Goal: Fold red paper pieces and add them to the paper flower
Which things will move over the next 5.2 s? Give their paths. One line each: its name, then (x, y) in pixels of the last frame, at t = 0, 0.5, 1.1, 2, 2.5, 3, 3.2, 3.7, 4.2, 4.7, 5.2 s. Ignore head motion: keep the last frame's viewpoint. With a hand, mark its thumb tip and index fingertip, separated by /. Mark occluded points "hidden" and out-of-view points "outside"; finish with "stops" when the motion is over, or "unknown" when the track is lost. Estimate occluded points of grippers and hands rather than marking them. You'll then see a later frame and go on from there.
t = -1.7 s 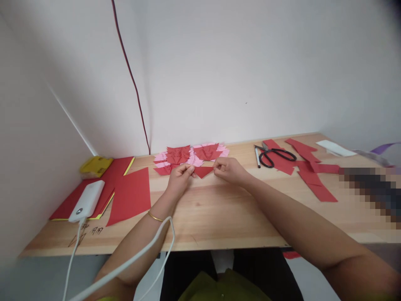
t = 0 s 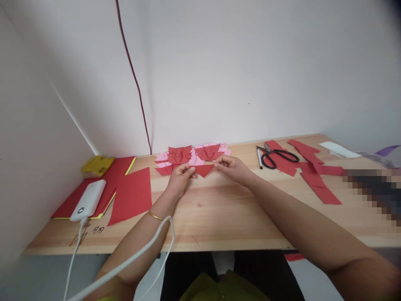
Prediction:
left hand: (196, 168)/(195, 171) (195, 167)/(195, 161) (203, 176)/(208, 176) (190, 170)/(191, 169) (190, 165)/(191, 167) (193, 166)/(193, 169) (198, 170)/(198, 173) (199, 170)/(198, 173) (190, 165)/(189, 168) (191, 165)/(191, 168) (191, 165)/(192, 170)
right hand: (215, 165)/(216, 167) (217, 163)/(218, 166) (208, 174)/(207, 176) (216, 165)/(218, 169) (215, 166)/(217, 170) (214, 167)/(213, 168) (211, 172)/(208, 170) (215, 173)/(215, 175) (218, 163)/(217, 164) (211, 177)/(208, 163) (214, 168)/(214, 171)

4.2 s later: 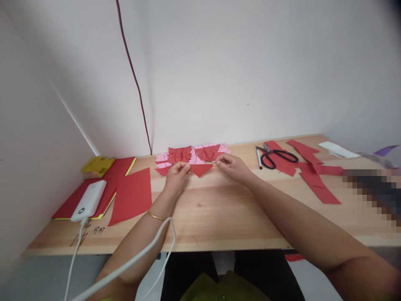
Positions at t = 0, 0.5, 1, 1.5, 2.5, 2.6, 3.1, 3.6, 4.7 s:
left hand: (190, 165)/(189, 168) (191, 166)/(191, 168) (191, 165)/(192, 170) (195, 169)/(194, 172) (197, 170)/(197, 174) (194, 167)/(194, 172) (189, 164)/(191, 169) (197, 169)/(196, 170) (203, 176)/(202, 178)
right hand: (218, 164)/(217, 165) (210, 178)/(208, 163) (213, 168)/(214, 171) (213, 169)/(213, 170) (212, 171)/(212, 174) (214, 169)/(213, 172) (213, 167)/(214, 170) (213, 166)/(215, 169) (211, 168)/(211, 170)

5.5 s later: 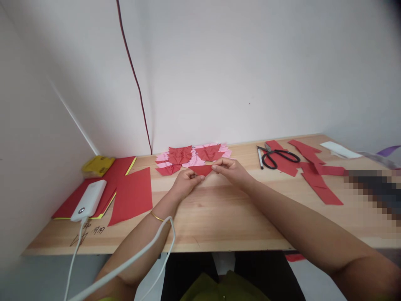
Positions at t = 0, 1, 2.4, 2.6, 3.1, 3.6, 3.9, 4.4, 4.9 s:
small folded red paper triangle: (202, 170) (201, 170) (201, 168) (202, 170) (205, 171) (205, 170) (204, 178) (204, 181) (203, 173)
left hand: (206, 177)/(204, 178) (205, 177)/(204, 175) (203, 175)/(200, 179) (204, 176)/(201, 180) (197, 169)/(196, 173) (194, 167)/(195, 173) (197, 169)/(199, 167) (203, 177)/(204, 182) (194, 172)/(195, 174)
right hand: (213, 167)/(214, 170) (213, 166)/(215, 169) (221, 157)/(222, 161) (214, 167)/(214, 167) (214, 167)/(217, 171) (217, 164)/(219, 168) (213, 172)/(215, 175) (209, 176)/(210, 180) (214, 169)/(215, 171)

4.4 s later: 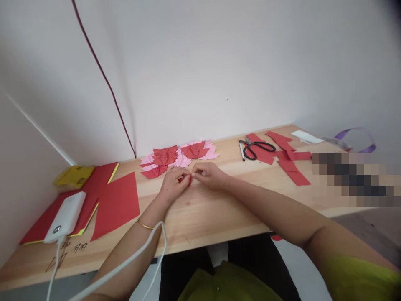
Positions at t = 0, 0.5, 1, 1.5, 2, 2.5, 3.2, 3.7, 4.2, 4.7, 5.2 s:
small folded red paper triangle: (190, 180) (189, 171) (188, 170) (189, 168) (191, 169) (189, 168) (191, 169) (190, 171) (186, 171) (186, 169) (193, 184)
left hand: (189, 176)/(190, 180) (180, 172)/(181, 173) (178, 169)/(179, 169) (180, 168)/(181, 167) (187, 171)/(186, 175) (181, 166)/(182, 171) (192, 174)/(193, 174) (184, 168)/(183, 169) (178, 164)/(179, 168) (181, 166)/(181, 167) (191, 175)/(192, 178)
right hand: (194, 175)/(196, 178) (199, 167)/(200, 168) (199, 165)/(201, 166) (200, 163)/(203, 165) (197, 171)/(196, 169) (198, 163)/(198, 173) (196, 171)/(194, 173) (197, 170)/(197, 170) (197, 168)/(199, 176) (196, 173)/(196, 179) (193, 172)/(194, 174)

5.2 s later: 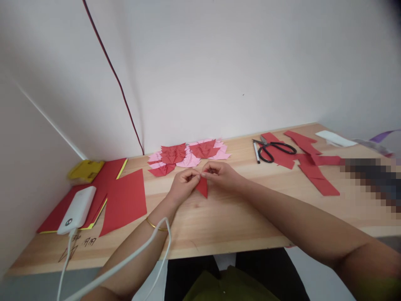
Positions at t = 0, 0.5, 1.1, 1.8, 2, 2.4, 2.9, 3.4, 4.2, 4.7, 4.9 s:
small folded red paper triangle: (202, 186) (194, 176) (198, 178) (206, 181) (206, 174) (202, 165) (206, 170) (204, 176) (202, 174) stops
left hand: (201, 176)/(201, 179) (191, 170)/(190, 172) (195, 171)/(194, 173) (199, 177)/(199, 179) (193, 174)/(192, 176) (197, 173)/(197, 169) (197, 172)/(195, 176) (196, 173)/(191, 177) (193, 172)/(190, 176) (191, 169)/(187, 175) (190, 168)/(188, 175)
right hand: (203, 174)/(203, 175) (204, 174)/(209, 177) (204, 173)/(217, 177) (205, 173)/(209, 176) (209, 164)/(212, 168) (208, 161)/(212, 165) (204, 174)/(204, 171) (206, 170)/(209, 172) (217, 168)/(217, 170) (208, 171)/(208, 168) (207, 170)/(210, 172)

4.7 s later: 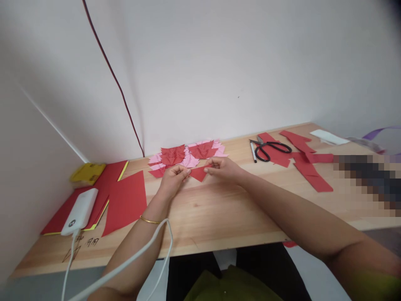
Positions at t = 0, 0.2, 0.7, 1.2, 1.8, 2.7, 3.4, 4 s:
small folded red paper triangle: (199, 173) (198, 174) (197, 168) (196, 167) (205, 183) (195, 177) (188, 164) (191, 171)
left hand: (190, 169)/(187, 175) (189, 168)/(187, 175) (195, 172)/(193, 175) (193, 170)/(192, 173) (200, 178)/(206, 179) (193, 170)/(192, 172) (193, 168)/(191, 165) (197, 172)/(196, 165)
right hand: (206, 170)/(206, 168) (206, 169)/(209, 172) (206, 166)/(207, 167) (207, 169)/(202, 160) (204, 178)/(199, 172) (204, 181)/(210, 186) (198, 178)/(202, 184) (201, 176)/(199, 176)

